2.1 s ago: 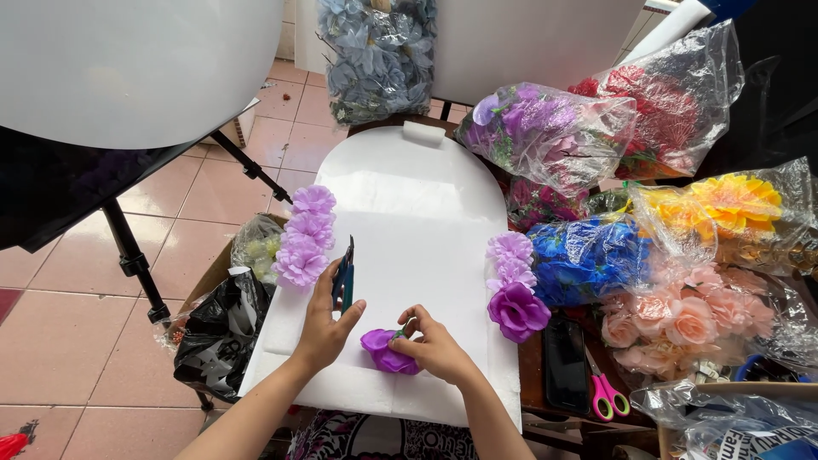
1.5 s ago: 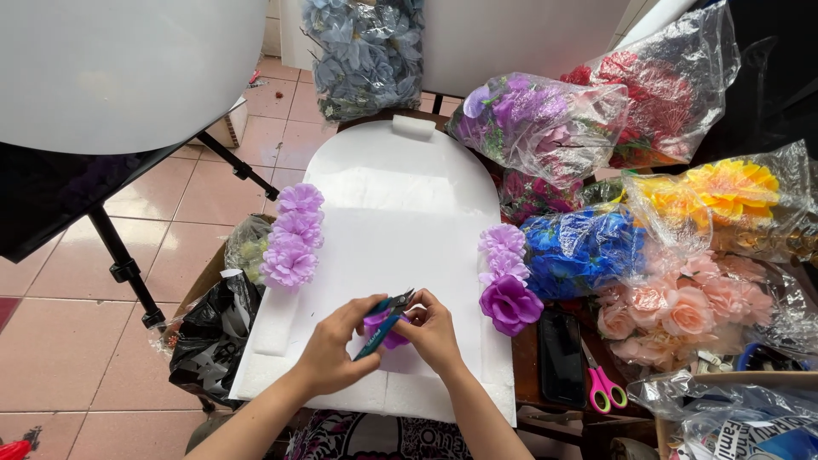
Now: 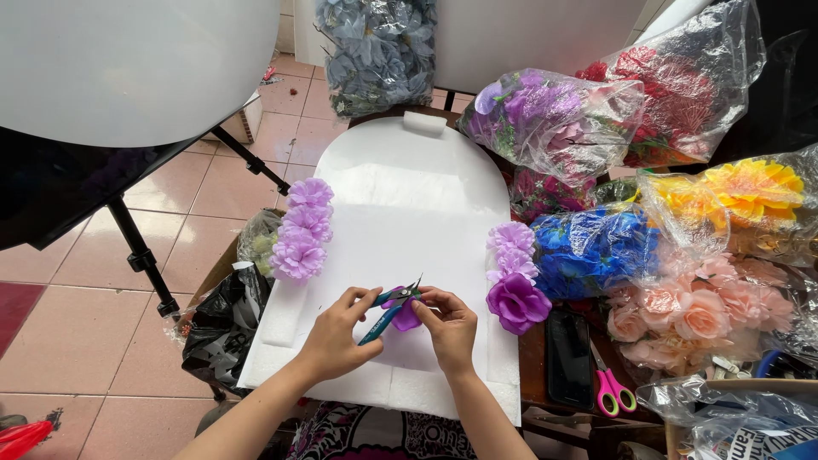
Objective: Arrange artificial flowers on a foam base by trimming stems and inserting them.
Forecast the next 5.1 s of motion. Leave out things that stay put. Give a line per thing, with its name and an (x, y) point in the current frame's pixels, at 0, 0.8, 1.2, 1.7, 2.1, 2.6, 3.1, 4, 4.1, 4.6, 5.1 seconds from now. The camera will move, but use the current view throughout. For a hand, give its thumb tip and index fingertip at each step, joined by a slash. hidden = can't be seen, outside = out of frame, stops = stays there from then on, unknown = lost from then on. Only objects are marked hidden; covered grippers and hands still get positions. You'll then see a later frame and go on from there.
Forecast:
left hand: (376, 340)/(382, 289) (387, 340)/(393, 298) (385, 341)/(395, 301) (371, 335)/(391, 326) (383, 340)/(389, 296) (390, 342)/(395, 300) (391, 344)/(395, 301) (389, 344)/(397, 305) (391, 344)/(396, 304) (392, 342)/(402, 306) (376, 337)/(392, 331)

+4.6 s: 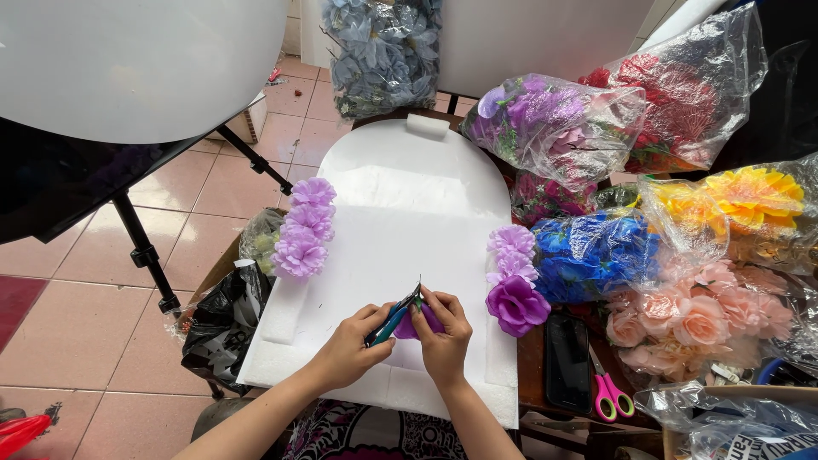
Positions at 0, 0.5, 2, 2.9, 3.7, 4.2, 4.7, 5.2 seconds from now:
teal-handled wire cutters: (392, 318) (383, 318) (383, 326) (378, 307) (386, 317) stops
purple artificial rose: (415, 322) (415, 325) (455, 315) (402, 336) (413, 330) stops
left hand: (392, 343)/(403, 308) (377, 338)/(393, 333) (378, 349)/(401, 322) (381, 337)/(390, 294) (376, 349)/(395, 306) (384, 345)/(399, 312) stops
right hand: (412, 309)/(420, 287) (419, 313)/(416, 292) (439, 311)/(433, 296) (401, 329)/(401, 308) (413, 321)/(412, 306) stops

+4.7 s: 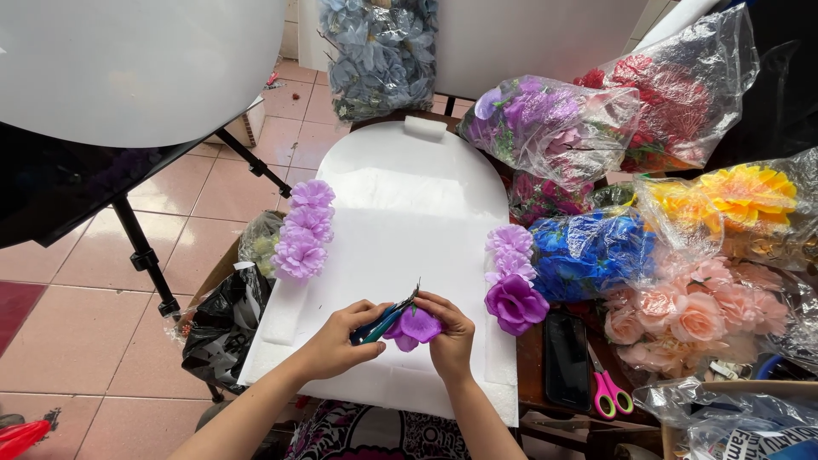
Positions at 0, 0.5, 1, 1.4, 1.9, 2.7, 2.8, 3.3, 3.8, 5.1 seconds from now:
teal-handled wire cutters: (385, 319) (386, 321) (391, 322) (391, 324) (392, 320) (391, 323) (391, 321) (329, 273) (213, 295) (350, 314)
purple artificial rose: (413, 326) (415, 328) (418, 324) (419, 324) (419, 321) (422, 323) (420, 324) (407, 335) (417, 330) (460, 311)
left hand: (381, 350)/(396, 310) (382, 346)/(400, 314) (387, 347)/(407, 313) (389, 345)/(410, 321) (390, 344)/(398, 311) (391, 340)/(402, 332) (391, 341)/(399, 310) (339, 291)/(327, 260) (219, 321)/(223, 290) (374, 337)/(349, 287)
right hand: (416, 320)/(415, 302) (416, 318)/(416, 301) (418, 318)/(417, 301) (420, 318)/(419, 300) (420, 317)/(417, 299) (418, 314)/(417, 300) (417, 314)/(417, 300) (401, 324)/(401, 312) (411, 328)/(411, 310) (453, 302)/(434, 296)

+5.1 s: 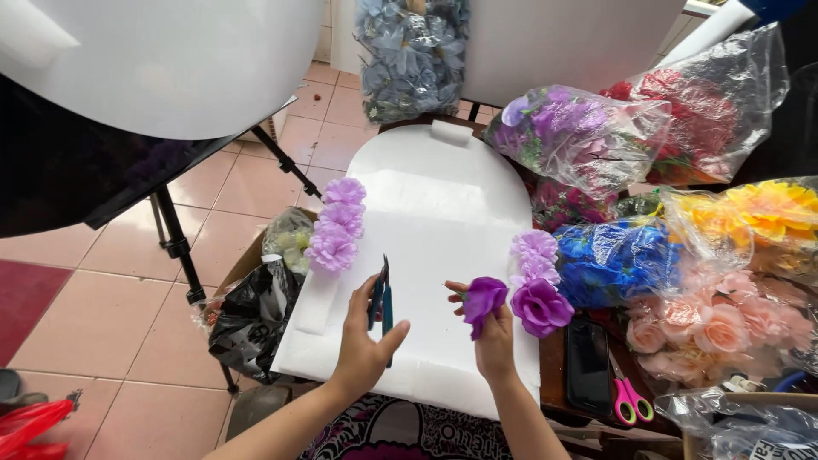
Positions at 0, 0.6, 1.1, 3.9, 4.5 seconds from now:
teal-handled wire cutters: (382, 300) hidden hidden (414, 345) (387, 314)
purple artificial rose: (484, 304) (332, 261) (318, 273) stops
purple artificial rose: hidden hidden hidden (599, 156) (451, 295)
purple artificial rose: hidden hidden hidden (634, 149) (466, 263)
left hand: (405, 323)/(381, 275) (445, 404)/(451, 408) (445, 398)/(457, 399) (417, 341)/(420, 339) (400, 334)/(386, 280)
right hand: (479, 295)/(461, 288) (339, 260)/(327, 252) (332, 269)/(322, 261) (619, 157)/(639, 152) (467, 291)/(471, 287)

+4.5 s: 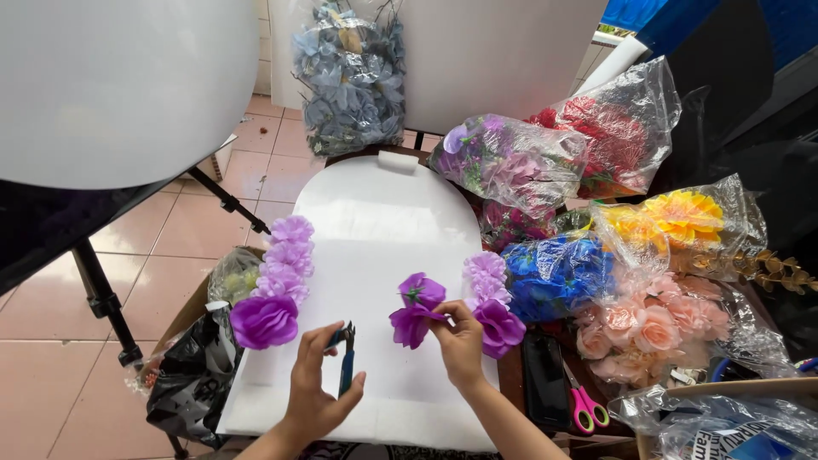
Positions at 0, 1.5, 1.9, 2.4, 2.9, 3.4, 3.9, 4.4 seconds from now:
teal-handled wire cutters: (346, 356) (333, 348) (340, 351) (377, 393) (364, 351) (370, 355) stops
purple artificial rose: (412, 325) (364, 329) (365, 331) (405, 377) (401, 360) (396, 363) stops
purple artificial rose: (422, 291) (409, 342) (436, 331) (420, 323) stops
left hand: (362, 375)/(342, 322) (347, 380)/(348, 320) (352, 380)/(352, 321) (372, 421)/(396, 359) (368, 383)/(375, 317) (363, 387)/(375, 331) stops
right hand: (427, 319)/(429, 315) (409, 370)/(402, 354) (422, 349)/(465, 306) (389, 382)/(391, 353) (399, 360)/(401, 340) (396, 361)/(396, 339) stops

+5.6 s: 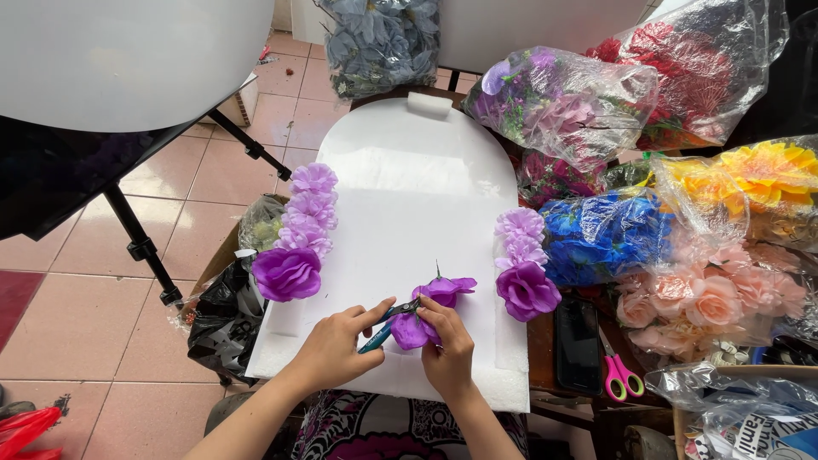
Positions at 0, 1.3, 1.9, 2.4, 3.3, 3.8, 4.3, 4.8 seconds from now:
teal-handled wire cutters: (386, 323) (389, 327) (384, 322) (388, 325) (391, 321) (388, 318) (383, 313) (368, 296)
left hand: (377, 353)/(396, 302) (385, 350)/(394, 297) (378, 341)/(391, 296) (392, 354)/(400, 311) (391, 348)/(398, 300) (386, 343)/(396, 293) (373, 326)/(393, 290) (373, 318)/(377, 270)

